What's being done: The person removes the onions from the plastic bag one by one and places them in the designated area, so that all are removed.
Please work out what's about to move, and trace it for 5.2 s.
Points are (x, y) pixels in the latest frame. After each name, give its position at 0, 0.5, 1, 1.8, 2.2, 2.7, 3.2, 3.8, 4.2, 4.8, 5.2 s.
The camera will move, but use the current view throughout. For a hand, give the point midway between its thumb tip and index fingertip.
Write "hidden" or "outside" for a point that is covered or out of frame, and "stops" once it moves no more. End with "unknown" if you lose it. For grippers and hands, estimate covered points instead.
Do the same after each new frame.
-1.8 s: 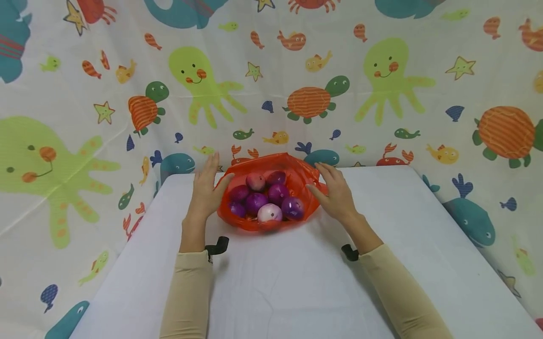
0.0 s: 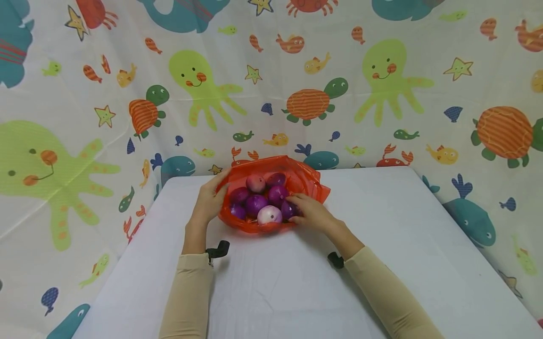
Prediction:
purple onion: (291, 209) (290, 208) (293, 201) (314, 175) (328, 170) (342, 170) (350, 171) (363, 174) (373, 177) (387, 181) (393, 183)
right hand: (282, 210) (282, 210) (285, 202) (307, 176) (321, 169) (335, 167) (344, 168) (358, 171) (370, 174) (386, 176) (392, 179)

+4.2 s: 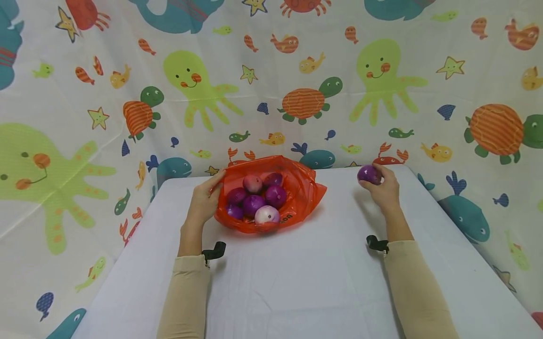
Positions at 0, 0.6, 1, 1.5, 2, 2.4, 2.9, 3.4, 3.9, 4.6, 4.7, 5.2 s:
purple onion: (369, 175) (383, 179) (388, 181) (394, 184) (396, 187) stops
right hand: (365, 173) (381, 174) (388, 177) (394, 181) (396, 183) (399, 184) (398, 183) (399, 183) (395, 172) (370, 157) (365, 156) (336, 157)

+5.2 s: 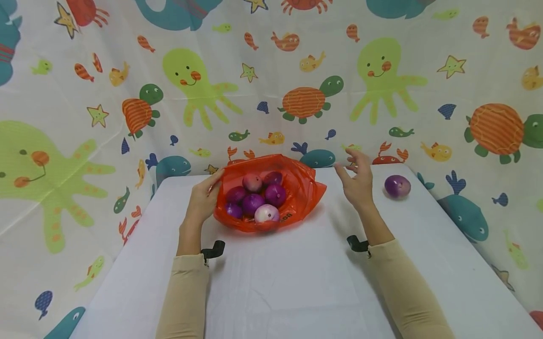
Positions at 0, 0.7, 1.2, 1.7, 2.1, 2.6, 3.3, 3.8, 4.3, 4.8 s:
right hand: (337, 156) (312, 163) (294, 172) (282, 181) (276, 187) (272, 192) (266, 198) (260, 206) (256, 212) (256, 215)

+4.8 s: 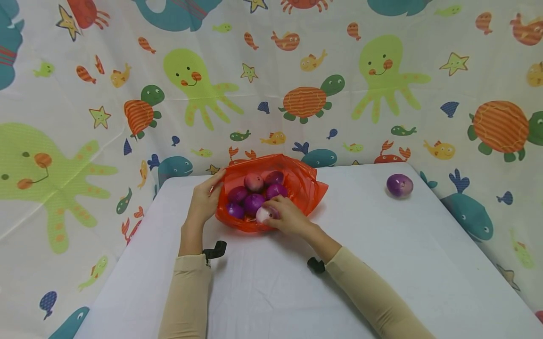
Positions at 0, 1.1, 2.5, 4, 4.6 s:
pale pinkish-white onion: (267, 215) (266, 218) (277, 195) (308, 176) (320, 173)
right hand: (258, 215) (255, 218) (267, 195) (301, 175) (311, 172)

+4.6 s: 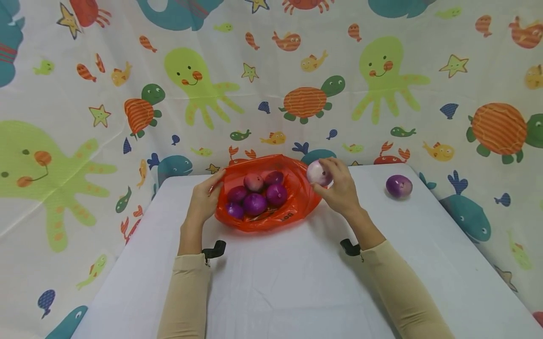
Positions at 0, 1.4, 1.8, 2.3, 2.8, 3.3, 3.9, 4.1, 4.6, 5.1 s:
pale pinkish-white onion: (320, 173) (342, 174) (352, 176) (359, 179) (364, 182) (369, 183) (371, 184) (372, 185) stops
right hand: (312, 173) (336, 172) (345, 174) (352, 176) (358, 178) (363, 180) (366, 182) (367, 182) stops

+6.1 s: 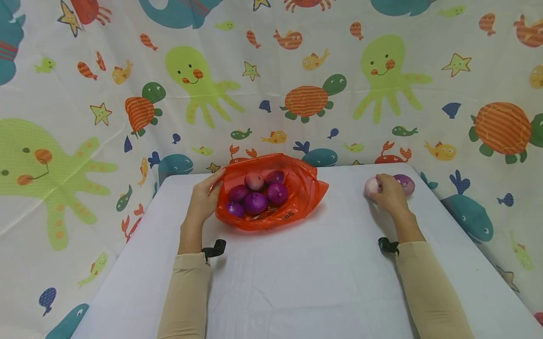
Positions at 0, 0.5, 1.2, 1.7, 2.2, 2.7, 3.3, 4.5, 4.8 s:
right hand: (370, 185) (373, 183) (371, 178) (367, 169) (358, 168) (346, 168) (323, 170) (299, 178) (295, 179)

